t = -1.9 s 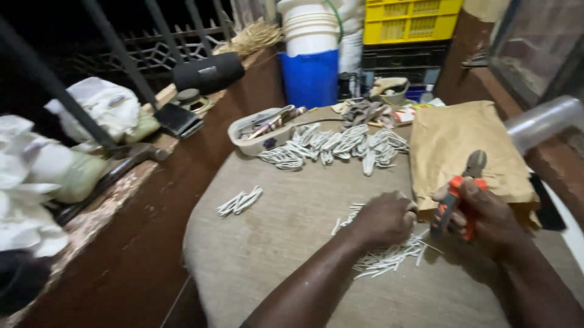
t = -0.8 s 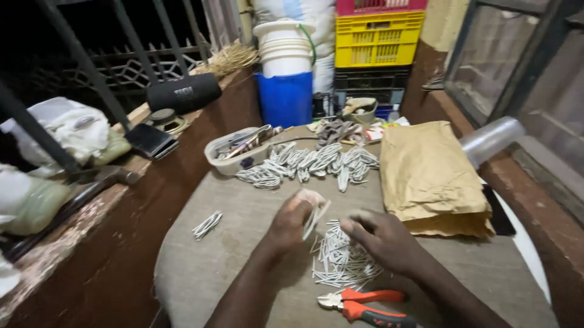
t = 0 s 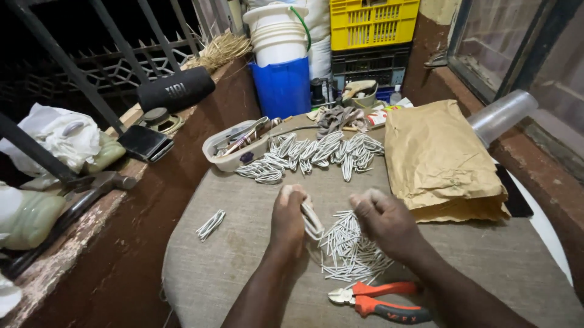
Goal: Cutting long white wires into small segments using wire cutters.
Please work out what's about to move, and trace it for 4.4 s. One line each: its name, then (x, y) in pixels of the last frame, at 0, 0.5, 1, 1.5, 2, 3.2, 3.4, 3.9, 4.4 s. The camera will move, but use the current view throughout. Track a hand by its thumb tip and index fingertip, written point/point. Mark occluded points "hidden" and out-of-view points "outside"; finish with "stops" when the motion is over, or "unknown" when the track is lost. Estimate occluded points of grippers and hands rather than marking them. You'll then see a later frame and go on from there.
long folded white wire: (311, 220) (379, 225) (373, 223) (351, 207) (351, 236) (395, 218) (389, 223) (361, 207) (363, 215)
left hand: (301, 192)/(310, 196) (379, 251)/(364, 241) (377, 244)/(355, 235) (353, 212)/(333, 219) (352, 214)/(351, 242) (380, 271)/(363, 248) (374, 259)/(355, 241) (356, 217)/(329, 215) (362, 215)/(326, 234)
right hand: (353, 202)/(365, 221) (380, 182)/(374, 202) (380, 182)/(370, 200) (393, 185)/(372, 191) (387, 181)/(370, 193) (412, 167)/(395, 172) (422, 164)/(403, 168) (448, 163)/(429, 163) (427, 170)/(411, 171)

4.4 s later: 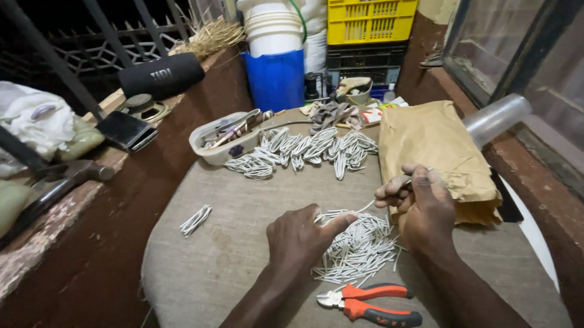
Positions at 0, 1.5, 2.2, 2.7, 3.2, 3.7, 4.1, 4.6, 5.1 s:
long folded white wire: (354, 212) (330, 236) (376, 202) (379, 206) (370, 195) (362, 200) (362, 206) (371, 210) (356, 205)
left hand: (353, 212)/(315, 230) (305, 197)/(308, 208) (346, 227)/(319, 218) (349, 232)/(339, 220) (337, 215)/(334, 203) (343, 218)/(340, 206) (350, 219)/(346, 204) (352, 229)/(330, 247) (264, 175)/(280, 196)
right hand: (421, 168)/(404, 169) (453, 159)/(428, 163) (493, 147)/(471, 148) (483, 153)/(461, 152) (478, 154)/(448, 152) (428, 166)/(384, 191) (433, 165)/(397, 190) (417, 160)/(396, 178) (446, 159)/(418, 177)

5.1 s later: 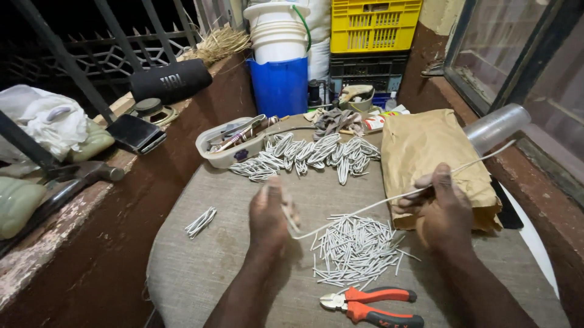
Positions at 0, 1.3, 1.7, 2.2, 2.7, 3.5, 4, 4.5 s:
orange-handled wire cutters: (366, 305) (366, 305) (366, 305) (366, 305) (375, 301) (416, 234) (416, 243) (414, 243)
long folded white wire: (360, 210) (349, 203) (330, 219) (271, 243) (277, 242) (294, 239) (291, 243) (293, 249)
left hand: (270, 180)/(286, 200) (297, 220)/(275, 216) (331, 227)/(329, 214) (329, 233)/(336, 219) (341, 227)/(344, 221) (375, 217)/(373, 211) (372, 220)/(372, 220) (378, 223)/(383, 216)
right hand: (449, 167)/(421, 185) (452, 165)/(430, 167) (382, 192)/(362, 193) (377, 282)/(387, 277) (381, 320)/(391, 297) (425, 261)/(410, 251) (409, 262)/(406, 239) (413, 267)/(404, 235)

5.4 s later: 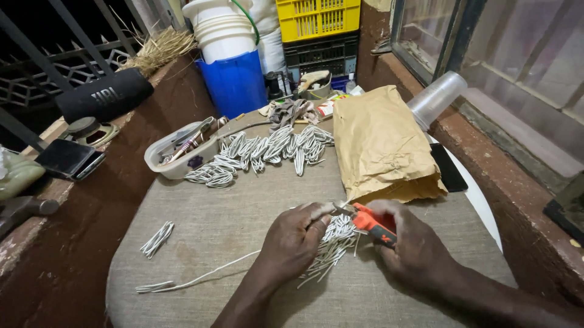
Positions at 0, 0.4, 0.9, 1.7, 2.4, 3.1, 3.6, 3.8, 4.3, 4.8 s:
orange-handled wire cutters: (368, 222) (373, 227) (369, 233) (378, 223) (376, 225) (375, 223) (343, 218) (336, 218) (347, 222) (350, 219)
long folded white wire: (245, 257) (252, 258) (245, 245) (247, 250) (249, 241) (252, 247) (229, 247) (225, 245) (229, 247) (229, 237)
left hand: (327, 219)/(339, 212) (338, 225)/(348, 215) (336, 228)/(341, 221) (334, 222)/(336, 226) (326, 212)/(333, 211) (340, 221)/(341, 220) (308, 218)/(309, 216) (303, 218)/(303, 217) (311, 218)/(311, 221) (303, 212)/(302, 205)
right hand: (363, 248)/(375, 208) (356, 242)/(367, 232) (358, 265)/(364, 264) (386, 239)/(390, 230) (378, 250)/(372, 208) (373, 240)/(376, 194) (337, 238)/(339, 206) (330, 233)/(331, 207) (338, 235)/(349, 232) (350, 232)/(348, 212)

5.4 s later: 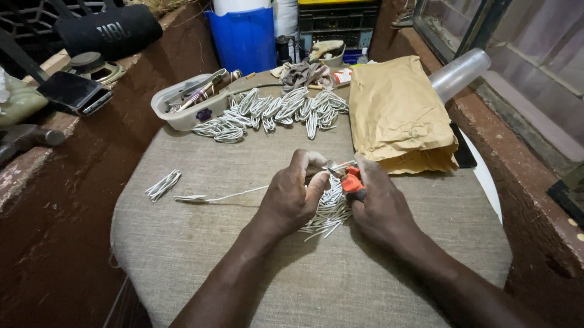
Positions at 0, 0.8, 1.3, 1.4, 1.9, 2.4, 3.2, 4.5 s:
orange-handled wire cutters: (351, 183) (346, 184) (348, 184) (349, 186) (354, 184) (345, 178) (328, 162) (339, 168)
long folded white wire: (251, 190) (249, 189) (248, 192) (250, 190) (240, 191) (239, 190) (230, 192) (236, 216)
left hand: (325, 174)/(324, 157) (328, 173)/(325, 182) (329, 169)/(323, 184) (330, 172)/(325, 184) (306, 171)/(313, 164) (309, 166)/(316, 164) (298, 152)/(302, 148) (304, 157)/(310, 156)
right hand: (351, 201)/(353, 159) (334, 200)/(342, 178) (331, 197)/(346, 199) (331, 198)/(344, 203) (353, 204)/(359, 191) (344, 195)/(343, 160) (309, 173)/(320, 167) (340, 188)/(337, 155)

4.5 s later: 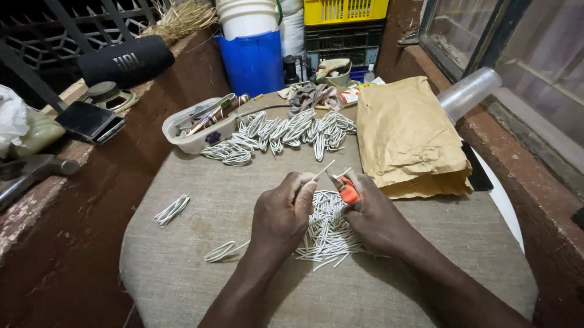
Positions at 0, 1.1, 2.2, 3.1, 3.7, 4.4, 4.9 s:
orange-handled wire cutters: (347, 192) (340, 201) (337, 201) (329, 194) (342, 192) (340, 197) (334, 201)
long folded white wire: (242, 246) (241, 241) (233, 238) (214, 223) (221, 199) (307, 180) (314, 188)
left hand: (311, 185)/(317, 182) (319, 189)/(323, 198) (306, 187)/(309, 184) (296, 193)/(292, 178) (288, 196)/(291, 178) (302, 189)/(305, 194) (310, 195)/(311, 193)
right hand: (349, 214)/(344, 178) (322, 210)/(336, 226) (330, 211)/(349, 231) (317, 209)/(321, 203) (327, 202)/(341, 208) (336, 211)/(341, 204) (324, 213)/(336, 211)

